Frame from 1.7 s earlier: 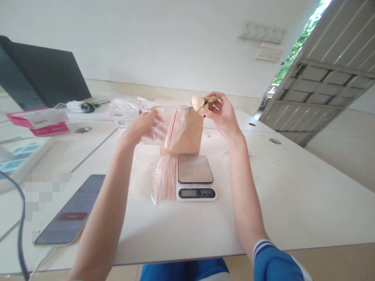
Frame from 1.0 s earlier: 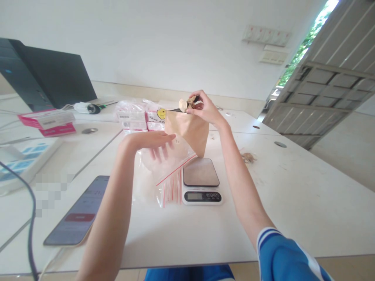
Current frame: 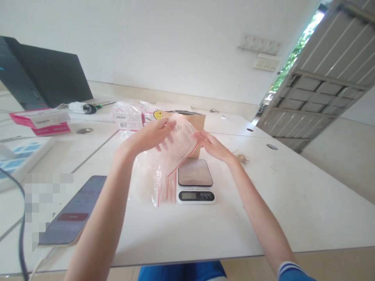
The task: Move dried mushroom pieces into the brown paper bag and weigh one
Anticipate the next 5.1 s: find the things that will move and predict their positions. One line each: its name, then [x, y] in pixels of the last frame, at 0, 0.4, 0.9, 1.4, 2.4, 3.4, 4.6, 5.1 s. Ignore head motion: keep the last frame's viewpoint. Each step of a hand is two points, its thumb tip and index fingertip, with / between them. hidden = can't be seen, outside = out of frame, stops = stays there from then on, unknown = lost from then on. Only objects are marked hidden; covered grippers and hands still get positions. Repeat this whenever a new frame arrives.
clear zip bag with red seal: [177, 145] [179, 168] [157, 180] [157, 180] hidden hidden hidden hidden
clear zip bag with red seal: [242, 158] [242, 158] [238, 157] [235, 187] [189, 200] [193, 207] [175, 163] [163, 159]
handful of dried mushroom pieces: [242, 159] [242, 159] [239, 174] [236, 191] [188, 204] [190, 217] [166, 169] [160, 160]
left hand: [178, 124]/[176, 133] [164, 147]/[163, 152] [144, 167]/[134, 157] unknown
right hand: [194, 132]/[191, 139] [209, 145]/[205, 157] [233, 166]/[231, 164] [248, 179]/[248, 180] [197, 209]/[187, 215] [190, 187]/[201, 198] [180, 142]/[179, 144] [160, 155]/[164, 156]

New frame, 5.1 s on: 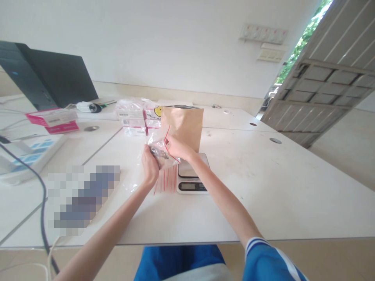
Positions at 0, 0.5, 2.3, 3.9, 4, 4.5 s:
clear zip bag with red seal: [160, 151] [157, 152] [161, 151] [162, 169] stops
handful of dried mushroom pieces: [159, 154] [159, 150] [189, 107] hidden [186, 98] [185, 97]
left hand: [146, 144]/[154, 154] [147, 152]/[159, 151] [150, 149]/[158, 149] [160, 165]/[167, 163] [164, 169]/[167, 166] [165, 172]/[165, 167]
right hand: [159, 148]/[163, 149] [156, 152]/[157, 147] [180, 109]/[179, 107] unknown

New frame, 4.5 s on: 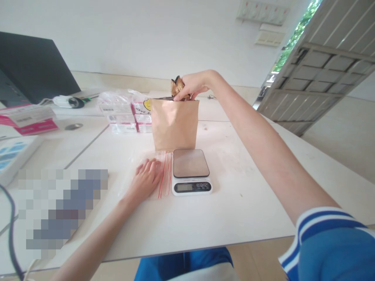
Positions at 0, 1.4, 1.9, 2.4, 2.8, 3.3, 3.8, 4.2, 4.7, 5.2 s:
dried mushroom piece with dark tip: hidden hidden hidden hidden hidden hidden [178, 94] [193, 131] [188, 158] [187, 158]
right hand: [174, 104]/[177, 101] [209, 175]/[201, 182] [207, 179]/[201, 186] [209, 176]/[205, 184] [217, 163]/[217, 168] [215, 163]/[213, 168] [214, 163]/[212, 168] [214, 162]/[208, 164] [214, 162]/[207, 164] [214, 160]/[207, 160]

